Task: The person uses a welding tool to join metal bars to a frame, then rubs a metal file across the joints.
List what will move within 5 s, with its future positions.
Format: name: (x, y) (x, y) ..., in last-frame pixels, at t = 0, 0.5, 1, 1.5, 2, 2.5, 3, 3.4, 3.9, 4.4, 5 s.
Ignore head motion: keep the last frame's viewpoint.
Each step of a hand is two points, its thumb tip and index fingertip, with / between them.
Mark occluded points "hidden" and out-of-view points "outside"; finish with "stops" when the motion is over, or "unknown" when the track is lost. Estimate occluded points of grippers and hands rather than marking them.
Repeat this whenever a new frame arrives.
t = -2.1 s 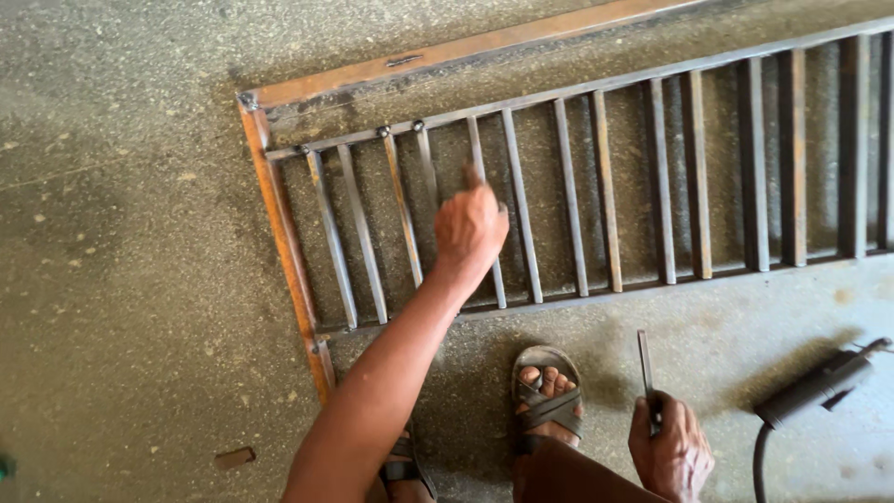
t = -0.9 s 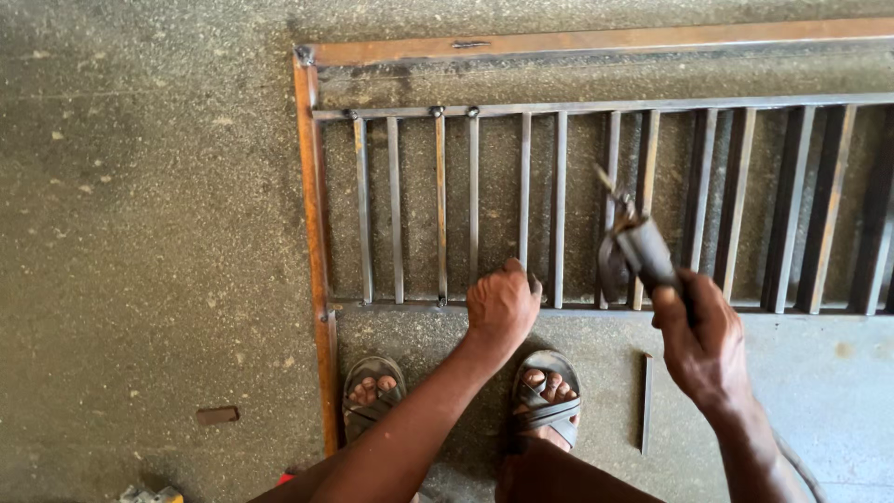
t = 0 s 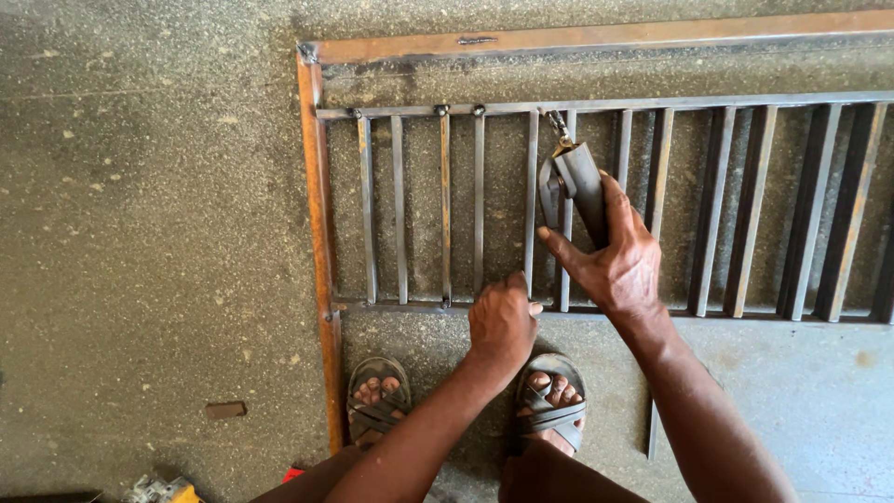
black welding electrode holder: (583, 190) (581, 188) (587, 189) (583, 190) (576, 191) (579, 193) (628, 199) (679, 313) (641, 385) (654, 392) (659, 429)
right hand: (544, 233)/(609, 171) (545, 228)/(610, 172) (548, 228)/(612, 175) (544, 230)/(610, 177) (541, 228)/(586, 174) (542, 228)/(595, 176) (584, 236)/(649, 196) (634, 340)/(694, 322) (603, 406)/(641, 394) (613, 406)/(648, 396) (626, 425)/(670, 439)

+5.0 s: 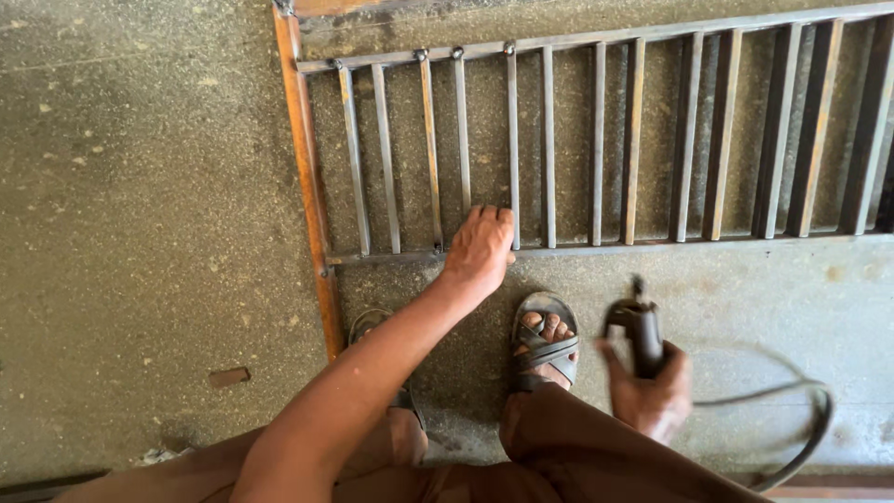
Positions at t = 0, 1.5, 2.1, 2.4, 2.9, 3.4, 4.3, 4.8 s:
black welding electrode holder: (643, 338) (756, 385) stops
slim metal file: hidden (554, 286) (540, 272) (572, 299) (582, 294) (584, 295) (586, 293) (554, 283)
left hand: (497, 243)/(499, 218) (493, 239)/(500, 228) (492, 238)/(500, 239) (495, 244)/(500, 251) (499, 253)/(502, 261) (506, 249)/(502, 252) (511, 249)/(498, 255) (502, 250)/(499, 243)
right hand: (613, 345)/(656, 354) (555, 302)/(565, 297) (543, 290)/(550, 301) (568, 315)/(578, 319) (581, 308)/(596, 312) (580, 308)/(595, 310) (582, 307)/(597, 309) (556, 314)/(578, 298)

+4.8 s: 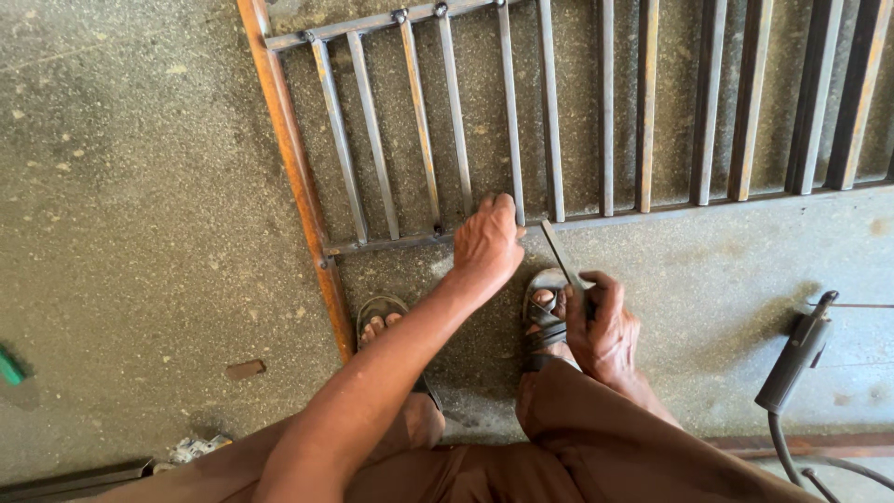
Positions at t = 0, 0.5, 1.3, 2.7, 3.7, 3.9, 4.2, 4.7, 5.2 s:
slim metal file: (563, 263) (559, 274) (562, 253) (478, 169) hidden hidden hidden hidden (473, 166)
left hand: (511, 228)/(507, 221) (507, 234)/(506, 225) (510, 232)/(506, 219) (522, 204)/(504, 204) (531, 201)/(502, 196) (529, 202)/(505, 198) (524, 209)/(505, 204) stops
right hand: (569, 294)/(592, 276) (556, 284)/(568, 274) (560, 273)/(568, 276) (508, 185)/(531, 183) (516, 186)/(549, 191) (515, 189)/(531, 189) (524, 189)/(537, 190) (509, 186)/(539, 194) (498, 166)/(521, 186)

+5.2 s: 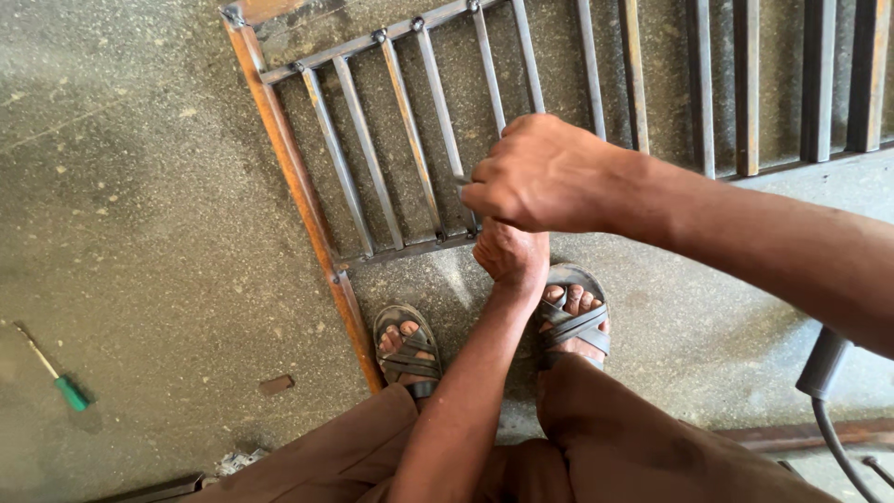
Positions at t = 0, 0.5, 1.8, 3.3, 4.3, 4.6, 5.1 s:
black welding electrode holder: (826, 358) (826, 358) (826, 358) (847, 342) (509, 327) (504, 320) (508, 318)
slim metal file: (465, 180) (451, 184) (653, 303) (614, 320) stops
left hand: (536, 209)/(519, 208) (533, 209)/(520, 203) (527, 165)/(520, 166) (531, 187)/(517, 187) (536, 169)/(525, 168) stops
right hand: (493, 177)/(520, 194) (506, 170)/(518, 188) (678, 330)/(688, 317) (844, 353)/(875, 353) (547, 351)/(585, 284) (537, 342)/(575, 272) (534, 339)/(568, 271)

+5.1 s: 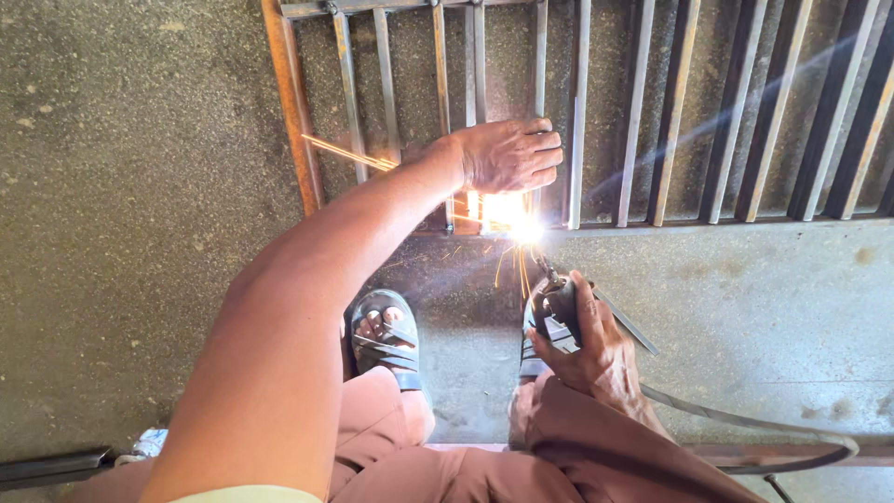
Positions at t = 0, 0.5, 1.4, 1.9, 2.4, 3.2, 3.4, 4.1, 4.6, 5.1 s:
black welding electrode holder: (566, 312) (565, 314) (569, 320) (588, 322) (737, 341) (733, 309) (739, 296) stops
left hand: (543, 170)/(529, 164) (541, 172)/(533, 164) (536, 178)/(545, 171) (549, 174)/(545, 164) (541, 161)/(528, 156) (531, 181)/(513, 187) (557, 142)/(547, 142) (585, 33)/(561, 36) (590, 26)/(569, 31) (581, 24)/(559, 35)
right hand: (532, 335)/(580, 270) (535, 336)/(584, 273) (538, 333)/(582, 277) (548, 331)/(603, 289) (704, 340)/(730, 352) (709, 310)/(756, 313) (666, 302)/(692, 295) (556, 198)/(581, 204) (557, 196)/(582, 202) (566, 206)/(579, 202)

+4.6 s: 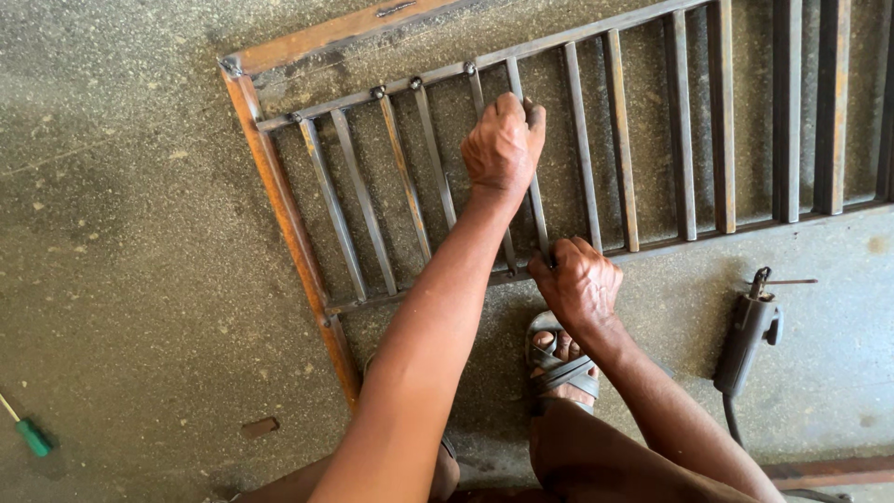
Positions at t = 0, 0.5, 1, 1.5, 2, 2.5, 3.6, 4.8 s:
black welding electrode holder: (745, 341) (745, 341) (745, 341) (745, 341) (745, 341) (745, 341) (745, 341) (589, 103)
right hand: (532, 261)/(558, 266) (542, 271)/(556, 264) (528, 265)/(555, 270) (530, 263)/(556, 266) (530, 264)/(557, 266) (531, 263)/(557, 268) (646, 277)/(674, 277) (569, 139)/(611, 66)

